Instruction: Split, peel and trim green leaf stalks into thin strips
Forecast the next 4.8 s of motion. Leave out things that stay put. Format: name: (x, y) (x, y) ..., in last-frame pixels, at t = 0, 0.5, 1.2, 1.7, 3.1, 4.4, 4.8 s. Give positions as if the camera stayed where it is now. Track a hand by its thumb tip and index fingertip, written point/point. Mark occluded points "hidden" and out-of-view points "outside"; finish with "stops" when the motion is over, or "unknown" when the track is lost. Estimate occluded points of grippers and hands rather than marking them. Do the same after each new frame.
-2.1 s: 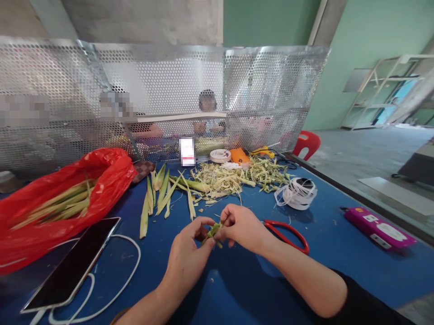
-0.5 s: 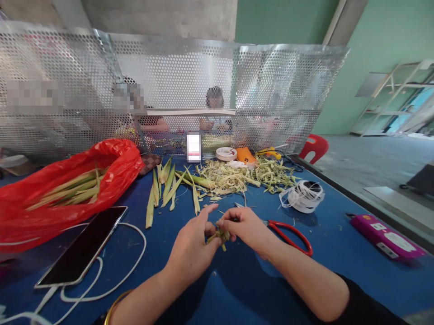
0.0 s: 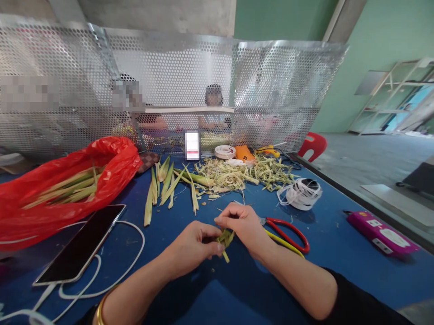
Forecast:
woven green leaf figure: (225, 238) (224, 237) (218, 229) (202, 215) (206, 228) (211, 227) (212, 228)
left hand: (225, 249)/(224, 256) (236, 242)/(228, 259) (227, 229)/(231, 239) (207, 206)/(213, 209) (215, 215)/(218, 220) (225, 226)/(222, 227) (226, 229)/(223, 229)
right hand: (216, 219)/(219, 225) (214, 223)/(216, 230) (218, 211)/(222, 221) (201, 232)/(204, 240) (214, 218)/(217, 223) (216, 217)/(219, 223) (219, 212)/(221, 219)

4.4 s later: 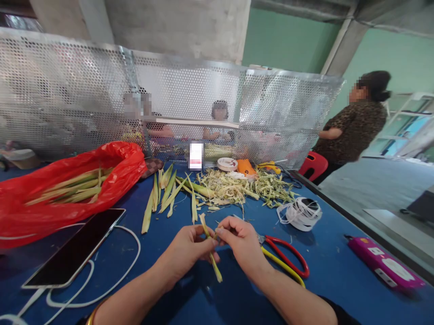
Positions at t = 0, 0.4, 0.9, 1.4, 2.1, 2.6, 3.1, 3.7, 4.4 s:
woven green leaf figure: (210, 239) (211, 241) (212, 253) (220, 254) (214, 242) (204, 225) (204, 225) (217, 254) (215, 235)
left hand: (224, 240)/(221, 241) (225, 242)/(222, 243) (228, 245)/(225, 263) (229, 257)/(230, 278) (221, 235)/(224, 244) (214, 229)/(212, 224) (210, 224)/(211, 226) (227, 248)/(221, 264) (216, 225)/(220, 234)
right hand: (217, 229)/(218, 236) (219, 224)/(221, 232) (214, 237)/(216, 242) (219, 232)/(221, 239) (218, 225)/(222, 234) (213, 234)/(223, 248) (211, 246)/(221, 262) (214, 234)/(220, 240) (228, 210)/(221, 218)

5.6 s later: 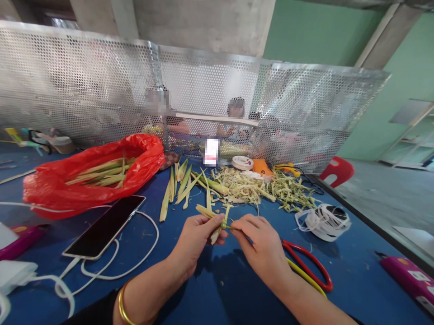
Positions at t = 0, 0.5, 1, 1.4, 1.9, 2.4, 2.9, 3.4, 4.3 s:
woven green leaf figure: (223, 224) (225, 221) (228, 229) (235, 237) (229, 219) (227, 221) (225, 220) (227, 228) (228, 227)
left hand: (226, 213)/(227, 227) (227, 212)/(229, 224) (231, 217)/(230, 240) (243, 232)/(241, 243) (234, 224)/(230, 213) (232, 225)/(227, 215) (225, 214)/(227, 214) (236, 228)/(234, 229) (234, 224)/(237, 222)
right hand: (235, 229)/(230, 231) (235, 224)/(232, 228) (236, 219)/(234, 225) (239, 219)/(239, 226) (225, 232)/(225, 246) (226, 237)/(230, 255) (240, 215)/(237, 225) (239, 215)/(240, 225) (243, 216)/(232, 223)

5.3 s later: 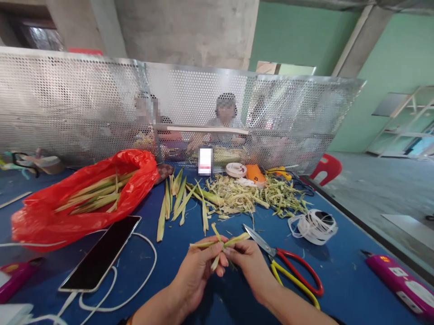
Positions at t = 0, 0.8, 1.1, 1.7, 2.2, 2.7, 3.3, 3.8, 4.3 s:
woven green leaf figure: (222, 246) (218, 239) (216, 240) (220, 239) (218, 237) (221, 243) (225, 252) stops
pale tapered husk piece: hidden hidden hidden hidden hidden hidden (270, 182) (217, 220) (223, 224)
right hand: (222, 246)/(223, 263) (218, 252)/(218, 262) (218, 253)/(216, 262) (220, 253)/(219, 260) (218, 258)/(214, 267) (268, 205)/(267, 204) (271, 197)/(267, 203) (235, 237)/(233, 240) (233, 236)/(236, 243)

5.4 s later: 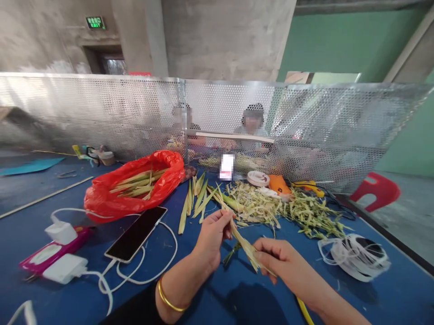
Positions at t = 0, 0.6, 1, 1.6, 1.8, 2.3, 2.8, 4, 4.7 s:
pale tapered husk piece: (243, 241) (241, 227) (245, 225) (255, 215) (284, 207) (293, 215) stops
long green husk leaf: (184, 215) (184, 215) (184, 215) (184, 215) (190, 212) (206, 204) (224, 195) (260, 229) (255, 235)
left hand: (234, 212)/(235, 220) (251, 227)/(246, 237) (239, 214)/(239, 228) (240, 217)/(242, 228) (202, 207)/(204, 209) (181, 213)/(181, 210) (221, 206)/(219, 203) (260, 240)/(254, 237) (258, 233)/(255, 240)
right hand: (251, 253)/(258, 268) (252, 242)/(252, 249) (256, 240)/(253, 242) (264, 234)/(263, 236) (287, 218)/(287, 213) (272, 226)/(271, 218) (268, 225)/(265, 221) (259, 237)/(261, 238) (252, 249)/(261, 249)

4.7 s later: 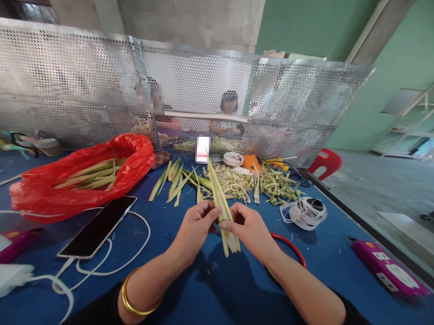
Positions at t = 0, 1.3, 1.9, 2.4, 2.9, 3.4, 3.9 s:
long green husk leaf: (223, 209) hidden hidden hidden (159, 197) stops
pale yellow-green husk leaf: (180, 188) (180, 188) (179, 182) (183, 179) (239, 218) (229, 229) (232, 236)
right hand: (220, 223)/(229, 221) (232, 211)/(230, 216) (229, 214)/(228, 219) (226, 214)/(221, 216) (245, 200)/(245, 209) (229, 215)/(232, 215) (228, 217)/(229, 220)

